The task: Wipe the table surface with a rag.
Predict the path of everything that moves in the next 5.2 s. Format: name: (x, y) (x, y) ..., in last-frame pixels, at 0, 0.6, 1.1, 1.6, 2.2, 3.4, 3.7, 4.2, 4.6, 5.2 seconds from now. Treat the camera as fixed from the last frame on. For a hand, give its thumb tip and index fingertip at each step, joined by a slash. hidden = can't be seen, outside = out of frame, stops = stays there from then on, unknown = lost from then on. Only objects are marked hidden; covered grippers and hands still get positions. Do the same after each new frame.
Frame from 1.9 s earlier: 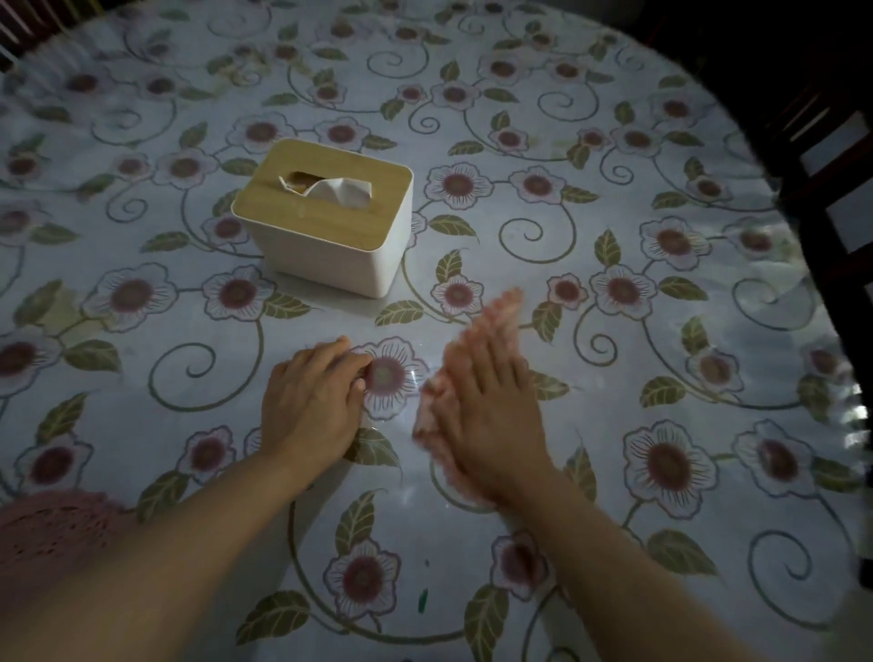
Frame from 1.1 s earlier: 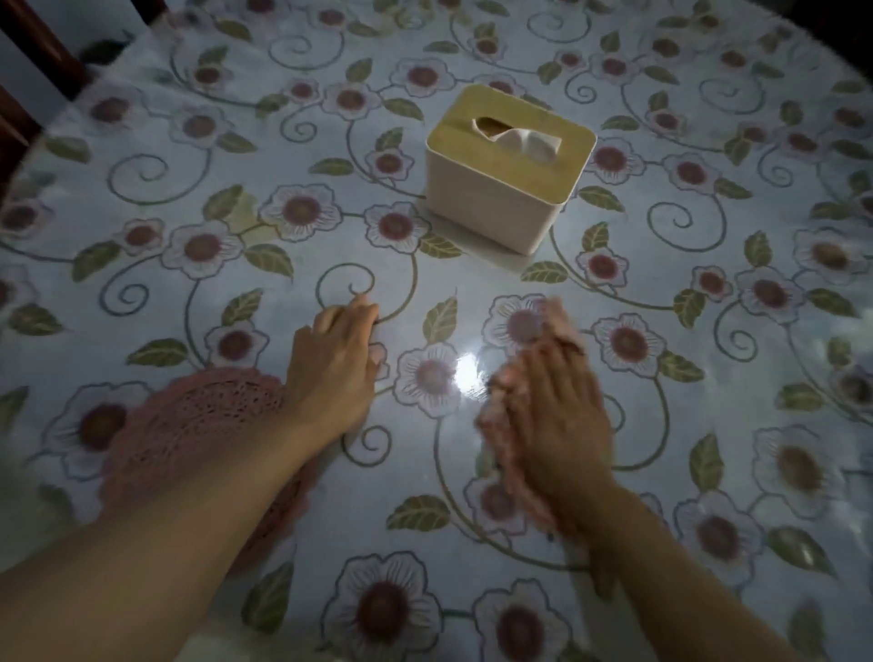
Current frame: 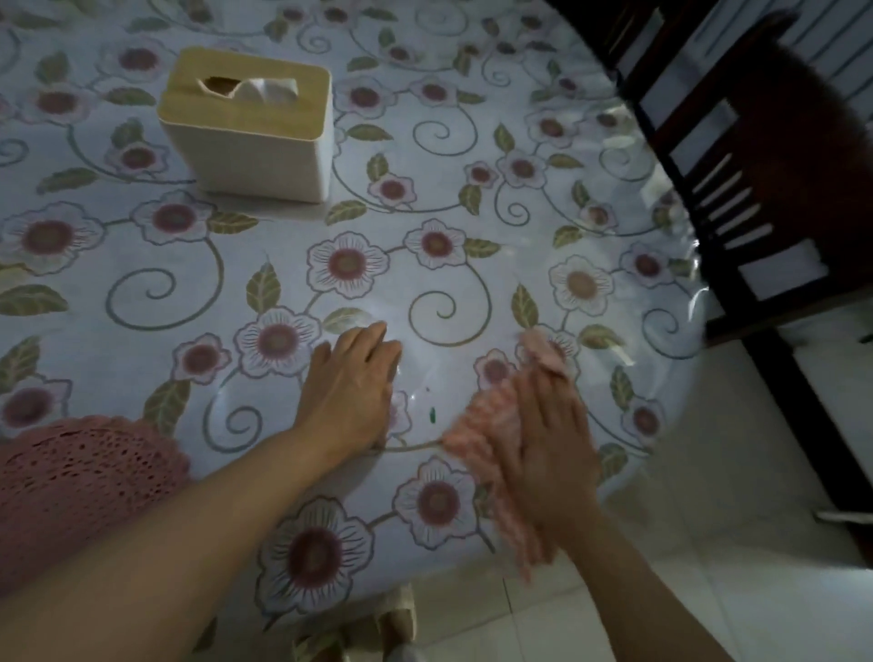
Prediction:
pink-orange rag: (516, 437) (344, 308) (213, 282) (38, 311) (55, 251) outside outside outside (86, 186) (136, 139)
left hand: (381, 381)/(392, 344) (249, 305)/(257, 265) (108, 340)/(130, 311) outside outside outside outside outside outside outside
right hand: (498, 419)/(523, 371) (322, 307)/(330, 261) (169, 270)/(211, 216) outside/(58, 238) (1, 212)/(32, 163) outside outside outside (46, 140)/(135, 127) (84, 91)/(177, 102)

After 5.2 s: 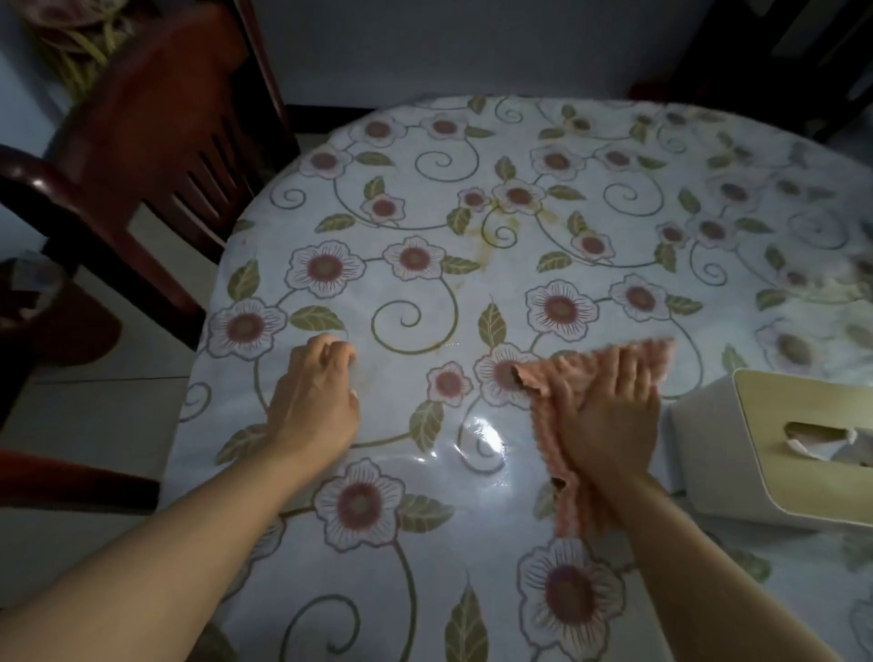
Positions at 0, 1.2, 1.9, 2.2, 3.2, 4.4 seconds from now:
pink-orange rag: (584, 416) (254, 572) (199, 318) (274, 230) (417, 274) (540, 175)
left hand: (348, 382)/(349, 356) (5, 474)/(108, 413) outside/(102, 147) (170, 64)/(232, 62) (430, 167)/(469, 185) (507, 157)/(549, 160)
right hand: (553, 373)/(607, 362) (255, 539)/(255, 441) (207, 288)/(236, 230) (293, 186)/(322, 161) (423, 235)/(466, 287) (541, 164)/(584, 161)

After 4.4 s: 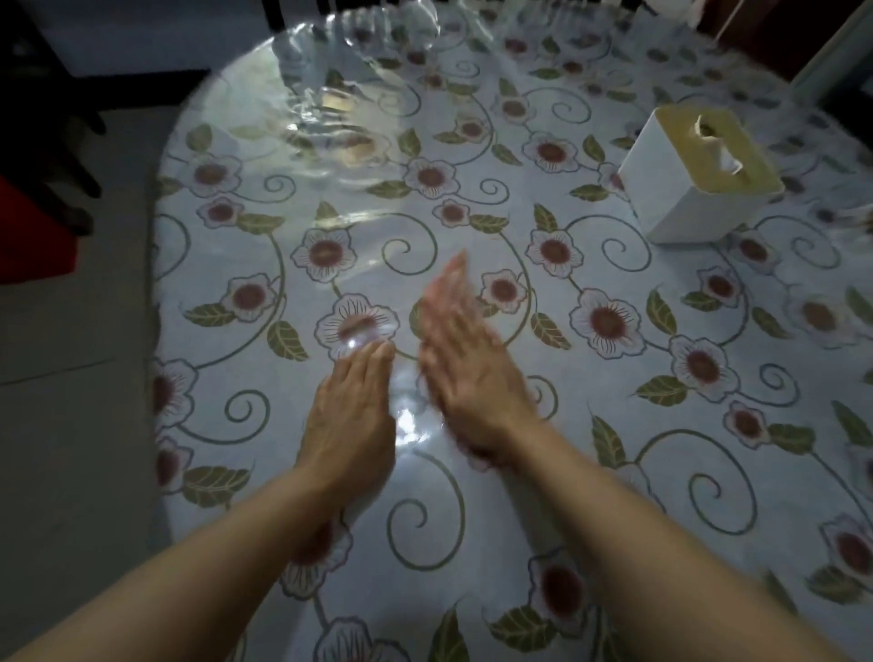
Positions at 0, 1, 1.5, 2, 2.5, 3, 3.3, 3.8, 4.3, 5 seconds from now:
pink-orange rag: (457, 348) (614, 531) (736, 635) (828, 607) (676, 417) (703, 372) (543, 246) (466, 190) (450, 282) (305, 533)
left hand: (380, 404)/(384, 340) (406, 505)/(428, 462) (530, 589)/(548, 505) (617, 487)/(632, 436) (561, 391)/(571, 355) (485, 300)/(484, 275) (439, 258)/(464, 234) (367, 201)/(396, 180) (337, 245)/(364, 217) (242, 397)/(292, 360)
right hand: (430, 347)/(438, 288) (547, 535)/(612, 469) outside/(743, 577) (816, 537)/outside (639, 391)/(675, 354) (692, 317)/(745, 310) (513, 234)/(539, 205) (441, 181)/(476, 150) (418, 260)/(470, 242) (276, 493)/(359, 487)

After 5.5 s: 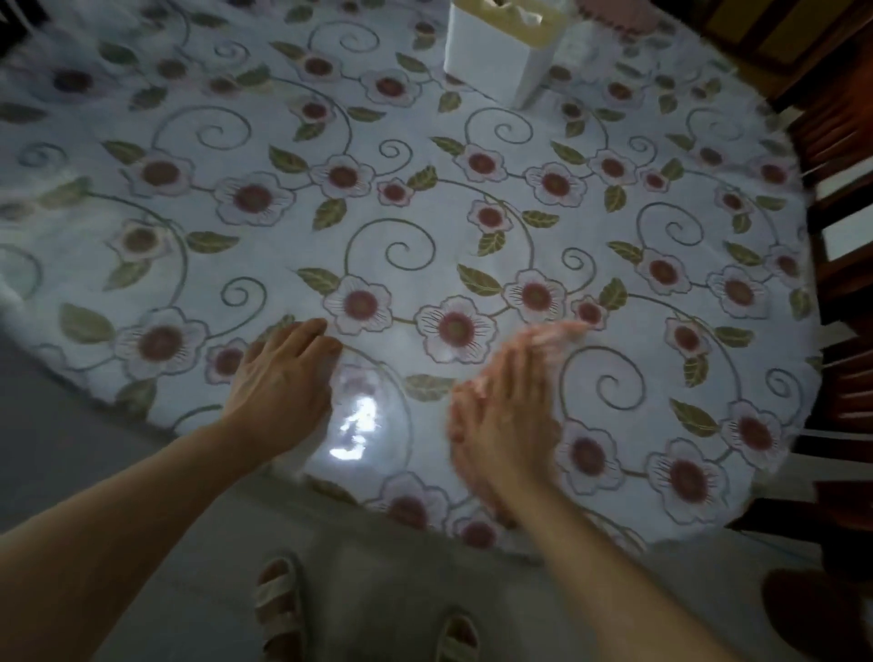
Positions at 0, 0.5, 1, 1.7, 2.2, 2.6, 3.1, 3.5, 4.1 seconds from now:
pink-orange rag: (505, 403) (379, 341) (325, 270) (329, 159) (173, 64) (230, 44) (408, 112) (480, 154) (409, 50)
left hand: (326, 397)/(331, 356) (186, 311)/(197, 262) (148, 244)/(159, 208) (148, 133)/(158, 116) (147, 79)/(153, 44) (163, 46)/(178, 25) (265, 53)/(282, 29) (303, 45)/(318, 26) (294, 23)/(301, 1)
right hand: (468, 381)/(518, 343) (351, 288)/(413, 261) (296, 231)/(356, 209) (315, 118)/(351, 105) (147, 50)/(183, 48) (203, 22)/(246, 24) (407, 75)/(448, 81) (470, 134)/(503, 145) (393, 14)/(436, 11)

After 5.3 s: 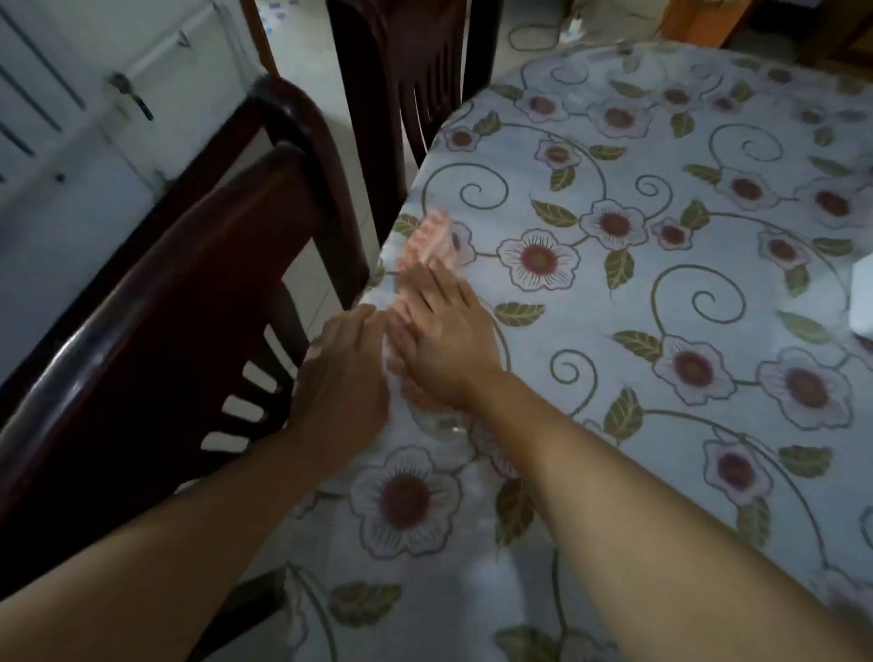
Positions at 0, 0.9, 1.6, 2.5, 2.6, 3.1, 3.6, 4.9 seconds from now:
pink-orange rag: (430, 307) outside outside outside outside outside outside (424, 102)
left hand: (383, 367)/(385, 331) outside outside outside outside unknown
right hand: (396, 316)/(406, 276) outside outside outside outside unknown

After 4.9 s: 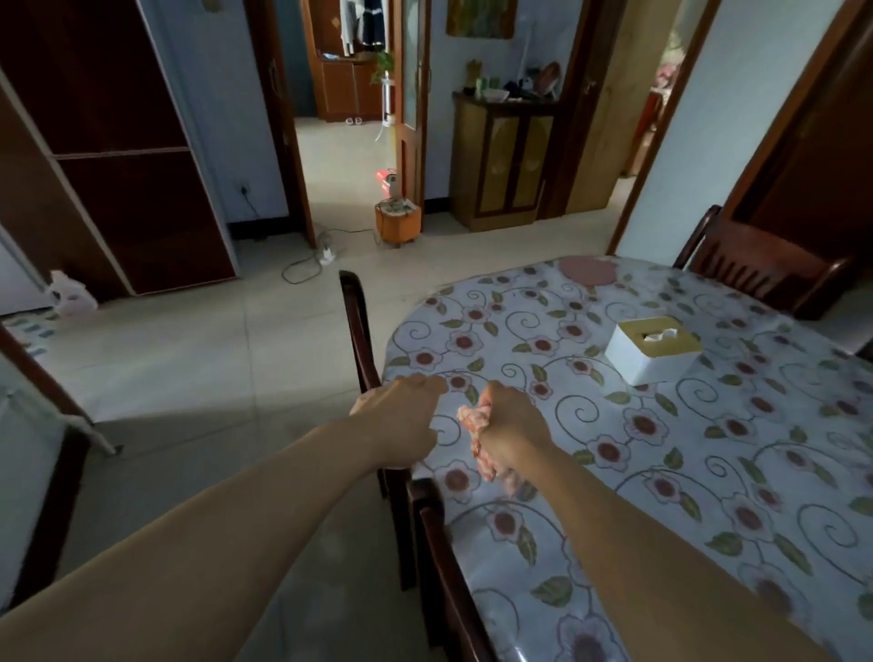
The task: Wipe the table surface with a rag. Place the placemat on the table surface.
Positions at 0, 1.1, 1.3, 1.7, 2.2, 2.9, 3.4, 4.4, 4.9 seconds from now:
pink-orange rag: (484, 444) (437, 260) (450, 251) (461, 245) (521, 243) (523, 245) hidden hidden hidden
round pink lace placemat: (588, 270) (588, 270) (588, 270) (588, 270) (588, 270) (588, 270) (586, 270) (610, 256) (658, 212)
left hand: (436, 427)/(445, 391) (410, 224)/(425, 216) (426, 219)/(442, 214) (454, 208)/(471, 210) (513, 219)/(531, 221) (576, 209)/(593, 214) (600, 240)/(607, 245) (626, 235)/(642, 249) (668, 185)/(670, 189)
right hand: (473, 406)/(485, 413) (445, 235)/(447, 239) (461, 233)/(462, 239) (477, 235)/(479, 240) (529, 235)/(540, 243) (564, 231)/(589, 242) (582, 260)/(598, 276) (619, 229)/(628, 233) (669, 196)/(680, 197)

